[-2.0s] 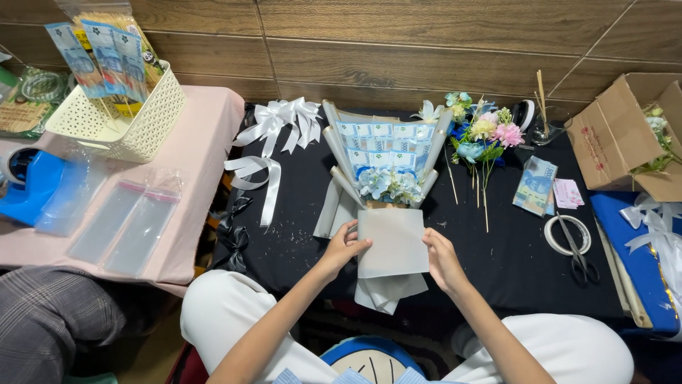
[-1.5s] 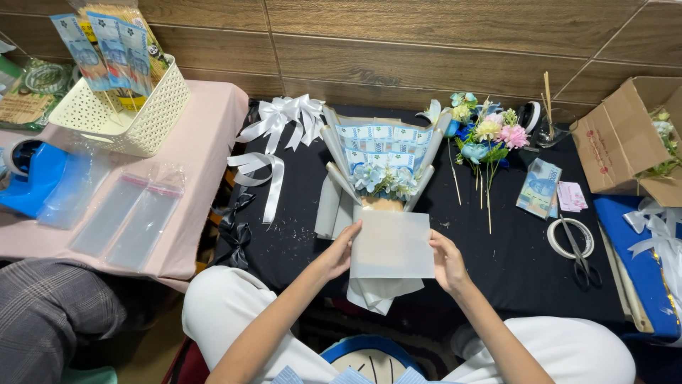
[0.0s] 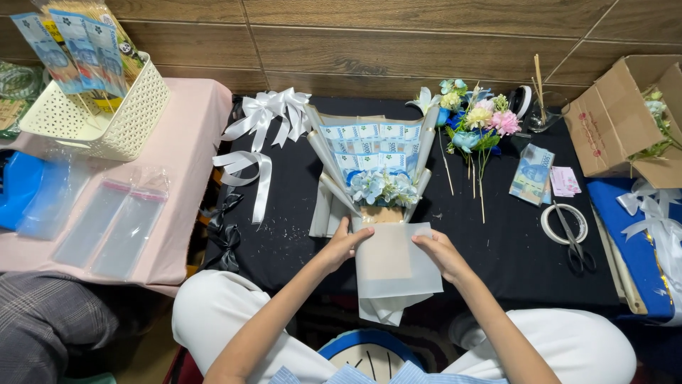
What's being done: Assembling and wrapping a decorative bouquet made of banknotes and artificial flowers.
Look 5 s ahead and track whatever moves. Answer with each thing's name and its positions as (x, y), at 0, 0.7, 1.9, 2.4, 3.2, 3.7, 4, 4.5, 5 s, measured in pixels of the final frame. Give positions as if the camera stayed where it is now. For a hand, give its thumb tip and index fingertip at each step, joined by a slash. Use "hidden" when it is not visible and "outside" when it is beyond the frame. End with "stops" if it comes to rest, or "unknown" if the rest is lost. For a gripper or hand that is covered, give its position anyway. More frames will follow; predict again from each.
banknote and flower bouquet: (378, 176) (373, 177) (368, 178) (365, 179) (363, 178) (365, 174) (363, 172) (346, 175) (350, 180)
translucent wrapping paper sheet: (396, 259) (386, 261) (382, 258) (381, 258) (378, 260) (378, 262) (380, 262) (376, 256) (371, 260)
left hand: (375, 227)/(351, 217) (367, 226)/(344, 213) (376, 217)/(341, 211) (371, 215)/(343, 213) (366, 221)/(346, 218) (369, 222)/(351, 217) (366, 220)/(349, 214) (367, 221)/(332, 207) (379, 227)/(341, 210)
right hand: (415, 236)/(415, 239) (405, 234)/(406, 242) (401, 230)/(396, 231) (402, 230)/(399, 232) (398, 219)/(397, 234) (402, 219)/(398, 240) (401, 219)/(402, 231) (401, 235)/(402, 217) (379, 246)/(394, 225)

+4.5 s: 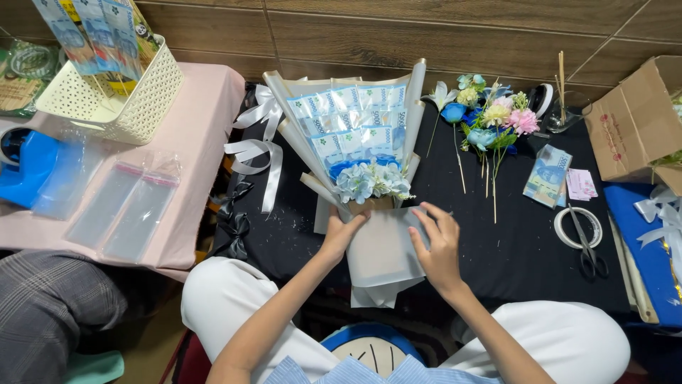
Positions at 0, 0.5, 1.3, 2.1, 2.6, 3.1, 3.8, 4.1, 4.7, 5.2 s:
banknote and flower bouquet: (362, 162) (368, 169) (361, 153) (361, 169) (359, 168) (364, 168) (359, 165) (361, 164) (358, 163) (360, 148)
left hand: (376, 212)/(340, 197) (387, 218)/(349, 201) (371, 211)/(343, 194) (354, 204)/(354, 208) (367, 225)/(360, 229) (368, 221)/(356, 221) (361, 214)/(350, 221) (359, 216)/(353, 222) (358, 215)/(353, 222) (362, 212)/(356, 216)
right hand: (410, 227)/(411, 210) (386, 238)/(402, 218) (394, 228)/(399, 209) (406, 229)/(405, 238) (405, 231)/(402, 235) (402, 233)/(399, 231) (407, 229)/(403, 226) (401, 231)/(399, 224) (405, 222)/(399, 222) (420, 206)/(413, 225)

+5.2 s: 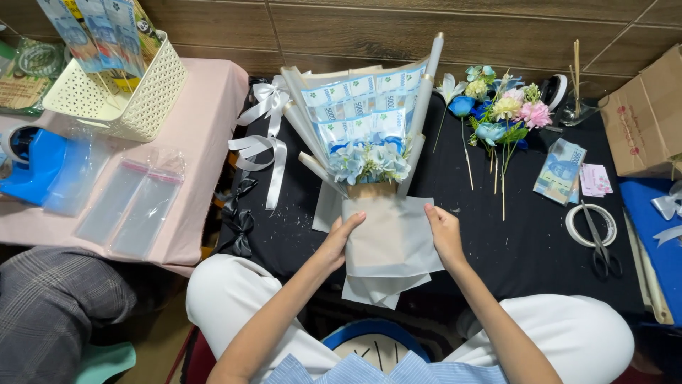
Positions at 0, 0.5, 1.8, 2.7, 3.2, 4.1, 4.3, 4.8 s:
banknote and flower bouquet: (367, 144) (372, 133) (367, 129) (373, 127) (368, 124) (365, 119) (364, 118) (370, 126)
left hand: (368, 209)/(362, 213) (372, 203)/(362, 203) (370, 201)/(360, 199) (372, 207)/(366, 200) stops
right hand: (428, 203)/(420, 223) (435, 204)/(428, 226) (438, 192)/(426, 215) (428, 197)/(413, 214) (385, 235)/(409, 195) (396, 231)/(410, 194) (409, 222)/(421, 186) (400, 228)/(414, 194)

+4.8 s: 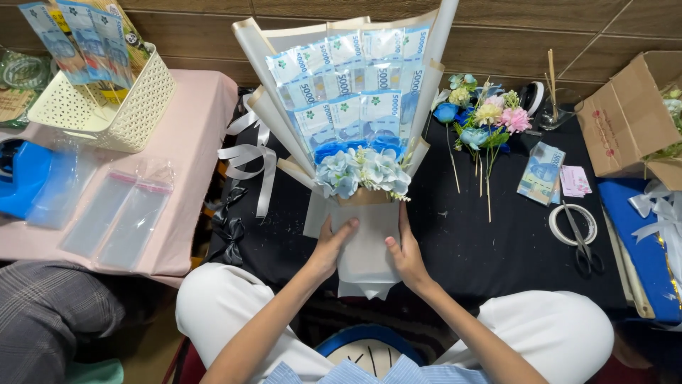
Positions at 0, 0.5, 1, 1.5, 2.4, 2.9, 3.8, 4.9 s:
banknote and flower bouquet: (356, 135) (343, 131) (355, 133) (376, 143) (377, 143) (380, 144) (377, 146) (383, 146)
left hand: (363, 216)/(353, 210) (352, 207)/(347, 209) (362, 220)/(351, 209) (376, 232)/(358, 214) stops
right hand: (387, 235)/(400, 201) (383, 236)/(392, 201) (386, 236)/(393, 206) (389, 238)/(391, 216) (383, 241)/(390, 217) (383, 241)/(389, 220) (381, 247)/(386, 223) (384, 246)/(386, 226)

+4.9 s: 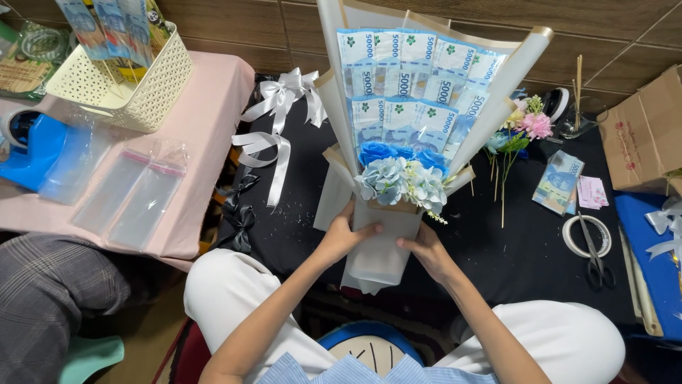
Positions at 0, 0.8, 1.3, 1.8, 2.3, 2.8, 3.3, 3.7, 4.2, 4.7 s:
banknote and flower bouquet: (402, 141) (399, 140) (395, 139) (397, 138) (398, 140) (387, 142) (387, 142) (396, 136) (424, 124) (405, 124)
translucent wrapping paper sheet: (380, 242) (383, 246) (383, 243) (384, 243) (384, 242) (384, 245) (381, 246) (391, 238) (406, 225) (400, 229)
left hand: (386, 227)/(369, 201) (387, 226)/(369, 203) (384, 224)/(366, 203) (384, 224)/(367, 204) (380, 207)/(361, 197) (369, 206)/(351, 196) (364, 206)/(355, 191) (356, 192)/(352, 187) (395, 234)/(398, 209) (392, 238)/(395, 210)
right hand: (395, 242)/(397, 222) (397, 239)/(399, 224) (397, 236)/(398, 221) (398, 237)/(400, 223) (397, 234)/(400, 221) (395, 236)/(399, 219) (395, 238)/(398, 223) (401, 229)/(408, 211) (412, 219)/(424, 200) (415, 216)/(433, 190)

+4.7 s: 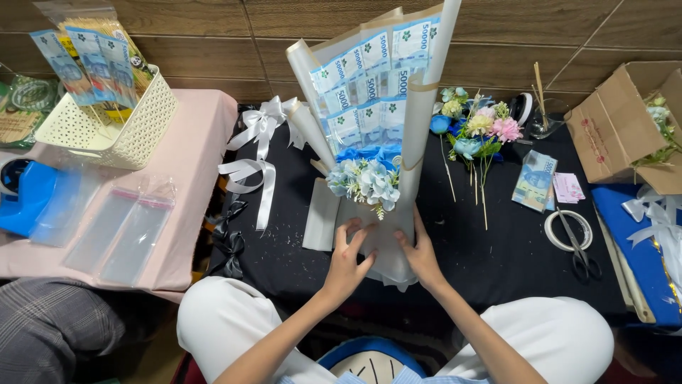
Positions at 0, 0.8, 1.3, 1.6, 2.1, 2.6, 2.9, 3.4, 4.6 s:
banknote and flower bouquet: (377, 143) (384, 151) (373, 167) (372, 169) (373, 175) (375, 178) stops
left hand: (377, 252)/(376, 225) (366, 248)/(367, 220) (371, 254)/(369, 215) (369, 253)/(368, 212) (374, 245)/(357, 214) (371, 241)/(356, 211) (371, 244)/(360, 218) (366, 245)/(347, 216) (370, 246)/(379, 224)
right hand: (396, 228)/(413, 202) (395, 228)/(395, 215) (391, 229)/(397, 218) (391, 231)/(396, 221) (387, 242)/(399, 214) (389, 241)/(381, 223) (391, 244)/(380, 228) (385, 244)/(371, 230) (380, 252)/(373, 250)

